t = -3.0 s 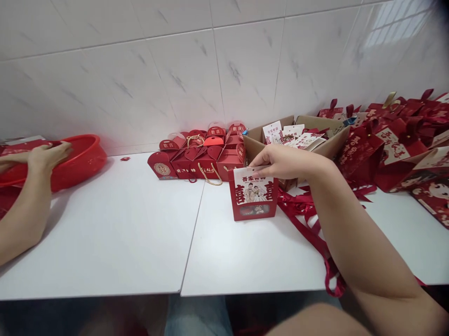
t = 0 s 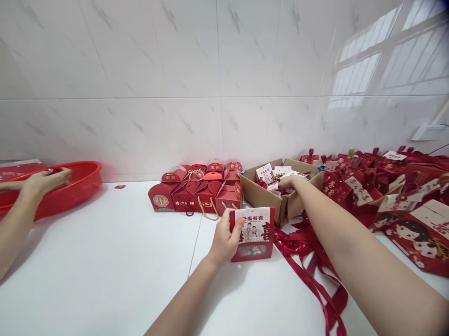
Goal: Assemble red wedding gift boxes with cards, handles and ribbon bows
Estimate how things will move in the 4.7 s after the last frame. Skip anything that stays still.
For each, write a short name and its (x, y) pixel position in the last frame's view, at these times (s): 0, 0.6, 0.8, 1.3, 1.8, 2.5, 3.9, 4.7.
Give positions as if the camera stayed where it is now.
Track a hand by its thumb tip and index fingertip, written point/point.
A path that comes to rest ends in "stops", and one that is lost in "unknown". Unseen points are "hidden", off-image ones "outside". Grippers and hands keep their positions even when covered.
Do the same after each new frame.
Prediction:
red window gift box with white printed card: (253, 234) (252, 236) (250, 235) (253, 242) (261, 238) (264, 243) (264, 253) (269, 250)
gold strap handle: hidden (281, 154) (275, 160) (282, 219) (284, 232) (287, 237) (268, 249) (266, 257)
left hand: (242, 219)/(240, 221) (241, 218)/(240, 219) (240, 218)/(238, 218) (244, 228)/(244, 229) (251, 243)/(258, 238) (260, 258)/(261, 256) (271, 217)/(270, 214) (271, 245)/(270, 252)

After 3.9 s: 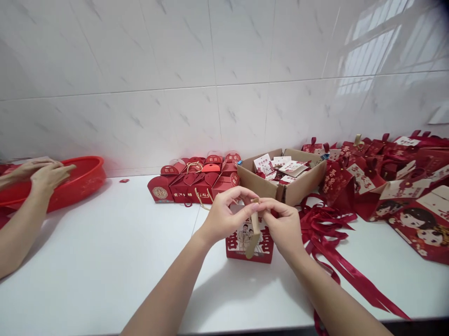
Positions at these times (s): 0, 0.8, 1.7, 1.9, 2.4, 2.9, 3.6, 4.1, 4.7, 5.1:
gold strap handle: (254, 235) (247, 242) (251, 247) (251, 246) (255, 247) (254, 242) stops
left hand: (258, 204)/(257, 201) (251, 231)/(252, 238) (255, 231)/(255, 237) (255, 228)/(255, 228) (240, 211)/(243, 220) (247, 212)/(248, 211) (246, 213)/(244, 215) (246, 214)/(243, 215) (245, 218)/(242, 217) (250, 222)/(240, 219)
right hand: (257, 206)/(254, 211) (262, 228)/(254, 226) (263, 225)/(256, 226) (256, 230)/(254, 226) (256, 226)/(251, 228) (251, 221)/(247, 220) (253, 220)/(252, 222) (253, 220)/(252, 222) (253, 218)/(253, 222) (250, 215)/(258, 208)

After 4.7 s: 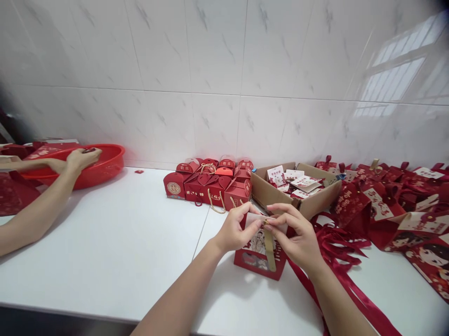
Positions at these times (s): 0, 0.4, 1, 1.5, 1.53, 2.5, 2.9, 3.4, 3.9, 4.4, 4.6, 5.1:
red window gift box with white printed card: (260, 249) (260, 247) (259, 245) (257, 243) (257, 243) (258, 231) (253, 229) stops
gold strap handle: (269, 248) (269, 248) (269, 243) (270, 237) (272, 238) (286, 239) (278, 251) (281, 242) (280, 241) (278, 250) (277, 256) (280, 253)
left hand: (262, 223)/(258, 222) (268, 228)/(256, 224) (267, 221)/(253, 221) (263, 218)/(249, 222) (263, 218)/(250, 222) (263, 249)/(264, 248) (263, 248)/(264, 246) (263, 246)/(263, 246) (262, 246)/(263, 246) (261, 245)/(261, 247) (262, 246)/(261, 247) (268, 249)/(266, 244)
right hand: (270, 225)/(270, 228) (267, 221)/(275, 215) (292, 224)/(292, 220) (280, 258)/(279, 261) (284, 258)/(282, 260) (276, 227)/(274, 218) (269, 242)/(267, 239) (272, 237)/(265, 236) (272, 237)/(264, 236) (272, 247)/(262, 242) (271, 253)/(261, 245) (277, 252)/(267, 247)

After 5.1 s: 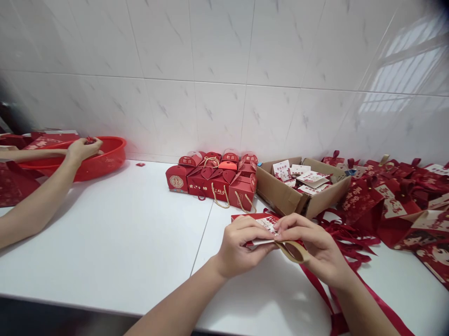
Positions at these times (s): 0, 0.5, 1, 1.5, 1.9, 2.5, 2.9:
gold strap handle: (293, 251) (292, 245) (292, 241) (289, 238) (290, 236) (287, 233) (289, 241)
left hand: (279, 246)/(277, 241) (278, 248)/(276, 242) (278, 249)/(274, 242) (272, 242)/(266, 237) (276, 241)/(278, 228) (273, 237)/(275, 232) (271, 236)/(272, 236)
right hand: (289, 249)/(279, 244) (285, 248)/(278, 240) (286, 248)/(275, 241) (274, 246)/(270, 240) (278, 238)/(271, 234) (274, 237)/(274, 232) (274, 240)/(276, 236)

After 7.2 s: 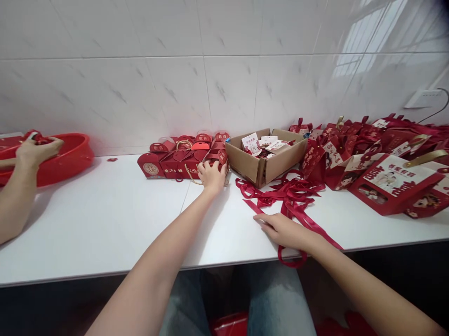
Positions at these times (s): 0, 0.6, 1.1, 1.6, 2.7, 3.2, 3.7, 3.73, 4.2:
red gift box with gold rope handles: (215, 162) (202, 200) (202, 210) (213, 200) (209, 189) (213, 194) (218, 201) (218, 202) (223, 204)
red satin ribbon: (265, 206) (265, 140) (223, 207) (234, 209) stops
left hand: (226, 165)/(222, 166) (185, 184)/(191, 189) (194, 188)/(192, 194) (184, 187)/(188, 182) (196, 195)/(198, 202) (198, 204)/(199, 214) (199, 206)/(200, 217) (200, 206)/(200, 218) (202, 207)/(203, 221)

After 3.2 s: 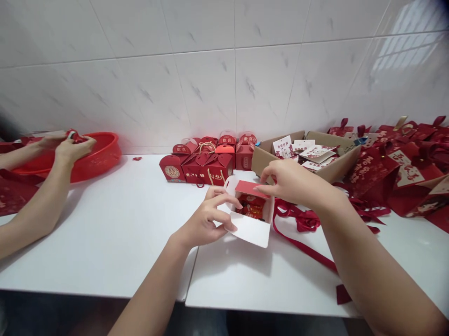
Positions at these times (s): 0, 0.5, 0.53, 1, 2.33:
red gift box with gold rope handles: (250, 212) (258, 223) (258, 223) (266, 229) (261, 197)
left hand: (230, 222)/(232, 236) (231, 224)/(234, 241) (233, 224)/(234, 241) (237, 228)/(239, 249) (213, 204)/(216, 225)
right hand: (259, 188)/(273, 192) (260, 222)/(260, 196) (262, 223)/(260, 196) (278, 199)/(281, 196) (304, 175)/(303, 183)

